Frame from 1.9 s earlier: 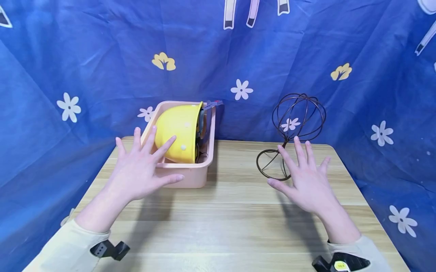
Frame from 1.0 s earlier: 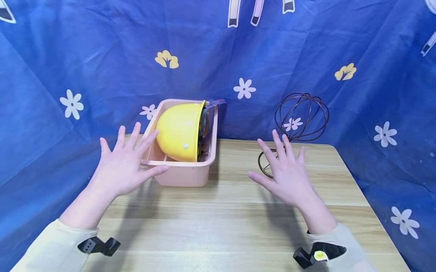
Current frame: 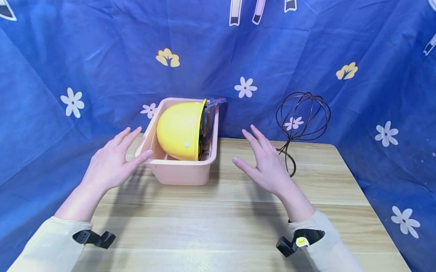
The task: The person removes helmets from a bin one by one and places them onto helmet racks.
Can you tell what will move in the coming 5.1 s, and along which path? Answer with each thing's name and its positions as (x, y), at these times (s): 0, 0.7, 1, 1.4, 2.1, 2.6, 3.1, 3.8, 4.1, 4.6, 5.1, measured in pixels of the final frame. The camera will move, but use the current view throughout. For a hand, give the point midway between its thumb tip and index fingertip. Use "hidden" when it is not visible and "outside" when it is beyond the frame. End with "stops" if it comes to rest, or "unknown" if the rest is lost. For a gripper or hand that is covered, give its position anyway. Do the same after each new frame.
right hand: (227, 144) (218, 141) (213, 140) (206, 137) (197, 132) (191, 133) (186, 130) (180, 132) (179, 135) (184, 131) (191, 121)

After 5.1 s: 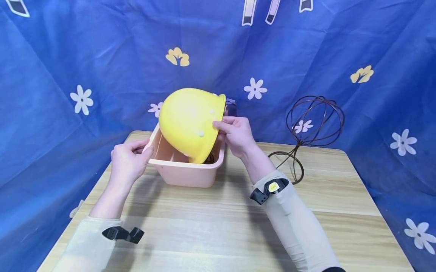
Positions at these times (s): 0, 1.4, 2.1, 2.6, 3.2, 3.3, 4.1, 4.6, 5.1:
yellow hard hat: (191, 123) (214, 101) (256, 85) (280, 83) (305, 87) (308, 89) (320, 106) (318, 117) (319, 116)
right hand: (200, 122) (237, 98) (286, 88) (312, 90) (337, 99) (340, 101) (350, 122) (345, 135) (343, 138)

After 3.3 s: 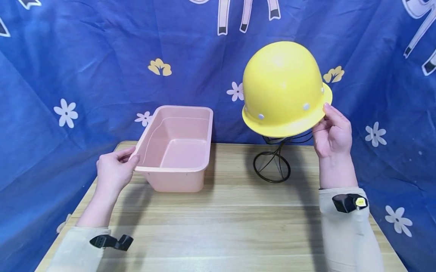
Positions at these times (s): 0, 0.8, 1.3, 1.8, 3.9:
yellow hard hat: (285, 90) (297, 106) (297, 116) stops
right hand: (313, 100) (324, 119) (323, 131) (320, 134) (318, 141)

